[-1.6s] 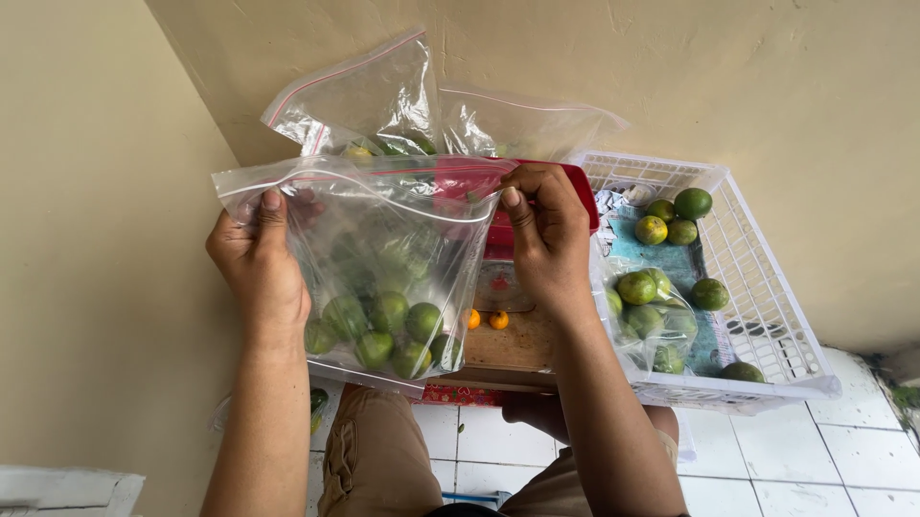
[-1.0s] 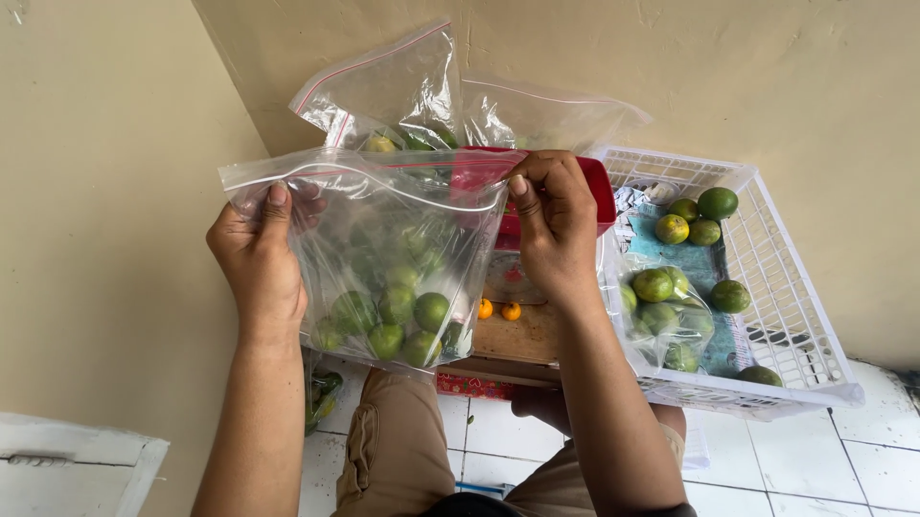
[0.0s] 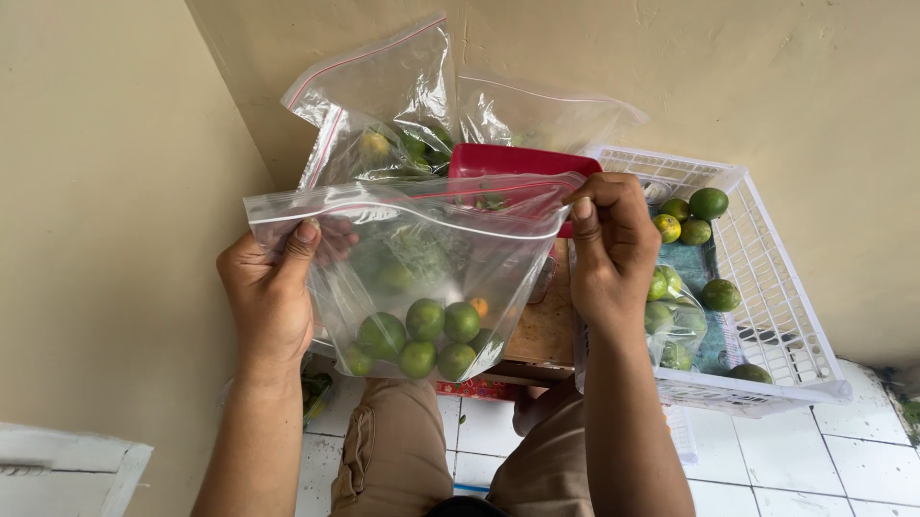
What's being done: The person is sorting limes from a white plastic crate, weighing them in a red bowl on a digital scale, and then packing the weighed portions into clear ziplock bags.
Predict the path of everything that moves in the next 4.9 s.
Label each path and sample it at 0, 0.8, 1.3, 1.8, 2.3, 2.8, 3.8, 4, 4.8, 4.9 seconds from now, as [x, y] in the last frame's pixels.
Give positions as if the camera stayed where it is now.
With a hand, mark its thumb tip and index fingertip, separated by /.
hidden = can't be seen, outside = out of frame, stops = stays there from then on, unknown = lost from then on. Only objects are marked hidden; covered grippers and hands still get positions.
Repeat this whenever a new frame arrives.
clear ziplock bag of limes: [417, 277] [459, 276] [461, 290] [459, 311] [481, 327] stops
yellow-green lime: [657, 283] [657, 283] [657, 283] [657, 283] [657, 283] [661, 271] [669, 248] [667, 248] [592, 181] [535, 185]
left hand: [322, 217]/[329, 221] [375, 218]/[385, 221] [409, 246]/[411, 261] [428, 279]/[374, 214] [481, 311]/[467, 258] [645, 288]/[668, 272] [657, 241]/[665, 224] [656, 237]/[665, 221] [478, 201]/[467, 177] [477, 209]/[465, 186]
right hand: [587, 193]/[569, 201] [649, 209]/[629, 218] [610, 245]/[597, 259] [515, 295]/[516, 250] [515, 345]/[505, 302] [638, 291]/[633, 273] [697, 227]/[667, 239] [688, 228]/[666, 233] [595, 183]/[608, 156] [533, 185]/[542, 166]

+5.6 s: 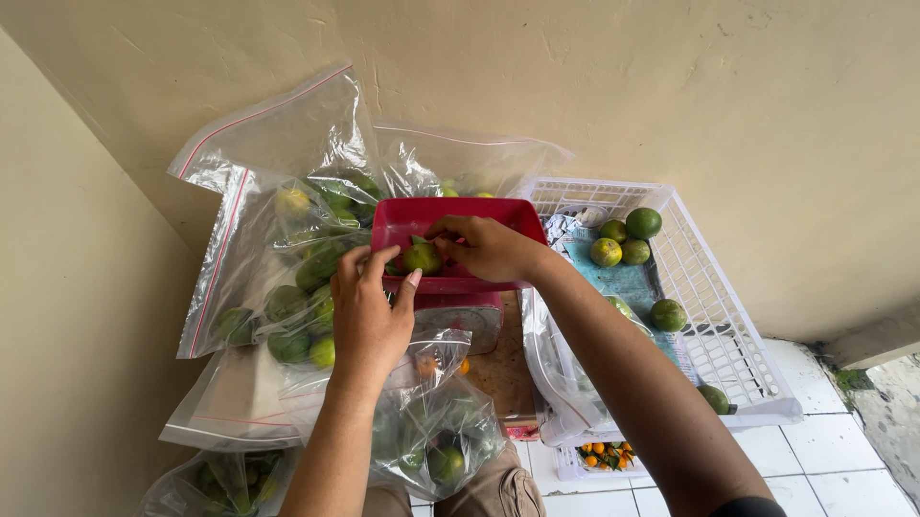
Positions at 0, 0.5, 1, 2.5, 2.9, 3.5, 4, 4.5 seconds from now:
yellow lime: [605, 251] [605, 251] [605, 251] [597, 271] [640, 219] [690, 228] [566, 204] [416, 206]
green lime with pale patch: [667, 314] [667, 314] [667, 314] [651, 287] [675, 255] [723, 236] [621, 228] [461, 219]
left hand: [416, 274]/[396, 251] [481, 275]/[484, 266] [665, 329]/[662, 321] [584, 278]/[595, 245] [661, 228]/[641, 211] [719, 215]/[696, 205] [585, 189]/[580, 173] [421, 228]/[422, 188]
right hand: [439, 237]/[425, 238] [561, 213]/[548, 201] [586, 316]/[574, 289] [629, 301]/[648, 283] [659, 247]/[668, 248] [732, 227]/[726, 216] [614, 216]/[617, 201] [444, 215]/[470, 200]

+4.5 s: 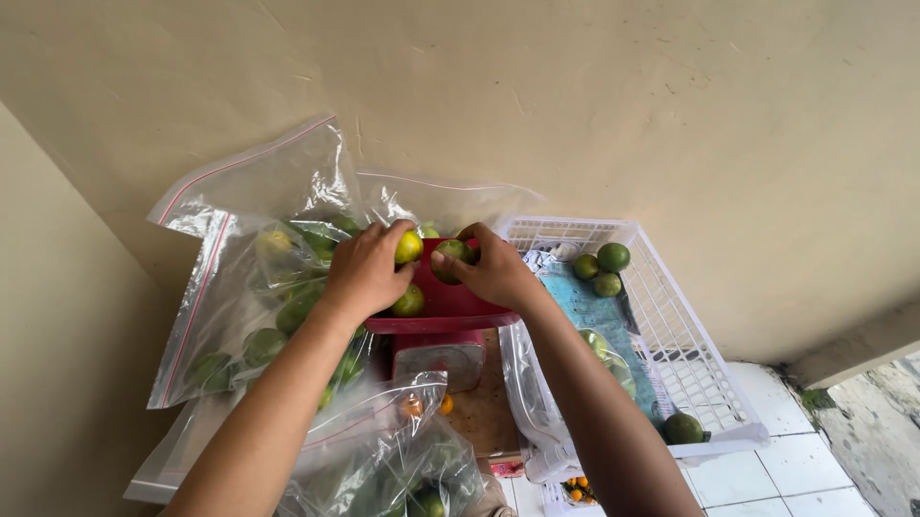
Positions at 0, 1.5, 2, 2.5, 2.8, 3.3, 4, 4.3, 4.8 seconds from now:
yellow lime: [407, 247] [401, 263] [414, 264] [397, 265] stops
small olive-green lime: [607, 283] [607, 283] [607, 283] [606, 281] [606, 280] [603, 280] [593, 306] [588, 319] [589, 326]
left hand: [412, 269]/[412, 231] [399, 265]/[398, 251] [428, 265]/[420, 252] [543, 269]/[541, 256] [608, 285]/[601, 271] [603, 288]/[604, 269] [587, 293]/[596, 265] [584, 293]/[598, 265] [572, 290]/[583, 274]
right hand: [436, 257]/[460, 242] [443, 291]/[444, 248] [471, 264]/[470, 238] [591, 258]/[594, 252] [601, 285]/[609, 260] [602, 307]/[616, 264] [597, 307]/[614, 271] [589, 336]/[597, 306] [588, 339]/[596, 320]

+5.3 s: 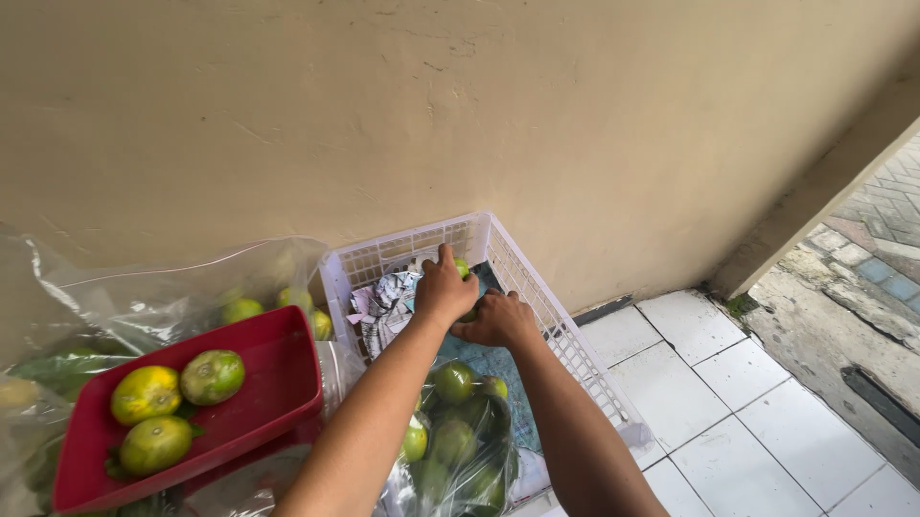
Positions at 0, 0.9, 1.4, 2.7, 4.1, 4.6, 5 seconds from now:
large dark green lime: hidden [510, 399] [506, 411] [368, 407] [232, 413] stops
small green lime: [459, 269] [443, 400] [438, 435] [401, 442] [401, 442] [401, 442] [432, 409]
small olive-green lime: [471, 312] [476, 391] [457, 398] [445, 433] [445, 433] [445, 433] [464, 398]
left hand: [469, 277]/[452, 258] [453, 428]/[440, 383] [438, 461]/[437, 409] [326, 462]/[324, 389] [176, 421]/[199, 381] [228, 410]/[241, 375] [439, 440]/[441, 394]
right hand: [452, 330]/[478, 317] [452, 363]/[491, 384] [459, 387]/[493, 392] [367, 425]/[353, 362] [202, 418]/[221, 390] [402, 350]/[406, 326] [452, 424]/[456, 378]

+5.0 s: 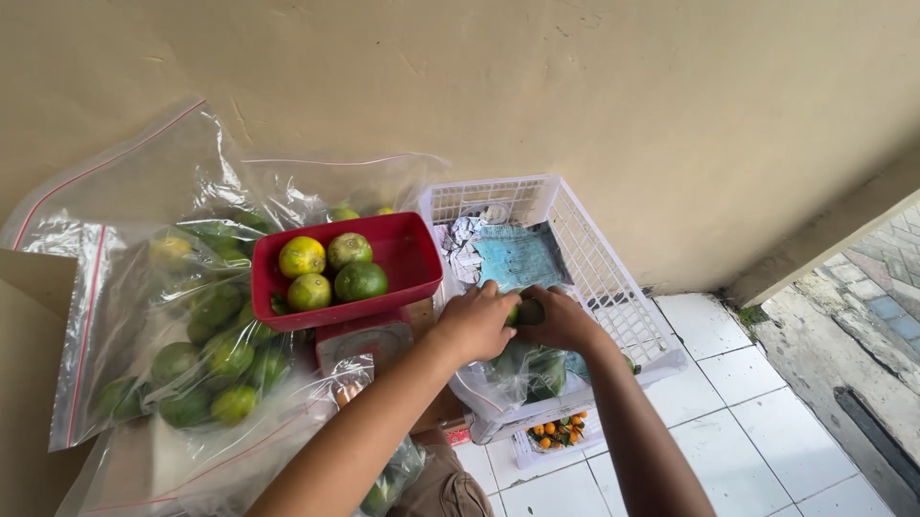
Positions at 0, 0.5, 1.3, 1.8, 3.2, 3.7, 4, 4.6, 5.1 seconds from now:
clear ziplock bag of limes: [309, 445] [309, 445] [309, 445] [309, 445] [309, 445] [309, 445] [309, 445] [313, 471] [309, 460]
small green lime: [507, 312] [512, 310] [503, 292] [508, 295] [391, 268] stops
small olive-green lime: [530, 310] [547, 296] [555, 295] [557, 288] [392, 229] stops
left hand: [512, 334]/[515, 303] [502, 333]/[506, 287] [497, 261]/[497, 287] [519, 296]/[515, 274] [351, 279]/[339, 258] [308, 292]/[296, 279] [307, 306]/[289, 285] [285, 424]/[267, 401] [288, 422]/[285, 409]
right hand: [513, 333]/[518, 300] [527, 286]/[531, 285] [581, 265]/[542, 276] [568, 274]/[558, 268] [379, 243]/[391, 210] [389, 245]/[388, 222] [397, 261]/[396, 237] [347, 357]/[334, 326] [339, 401]/[308, 362]

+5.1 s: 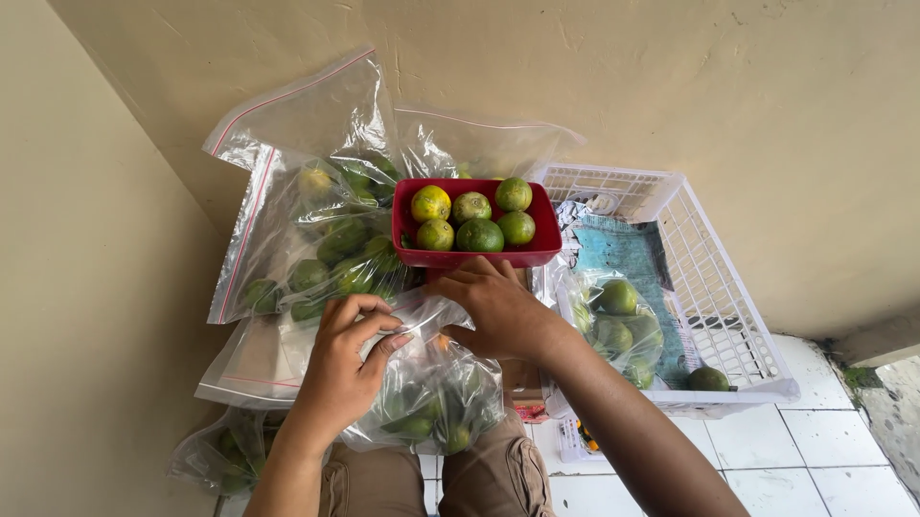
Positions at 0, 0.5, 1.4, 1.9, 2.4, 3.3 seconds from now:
clear ziplock bag of limes: [421, 376] [430, 370] [412, 327] [391, 365] [384, 359] [392, 364]
left hand: [405, 341]/[402, 329] [346, 355]/[336, 344] [329, 214]/[343, 221] [320, 309]/[307, 287] [331, 359]/[326, 350] [339, 415]/[359, 369]
right hand: [447, 335]/[425, 295] [509, 305]/[504, 300] [518, 367]/[505, 384] [452, 391]/[434, 406] [435, 421]/[415, 381] [441, 335]/[433, 240]

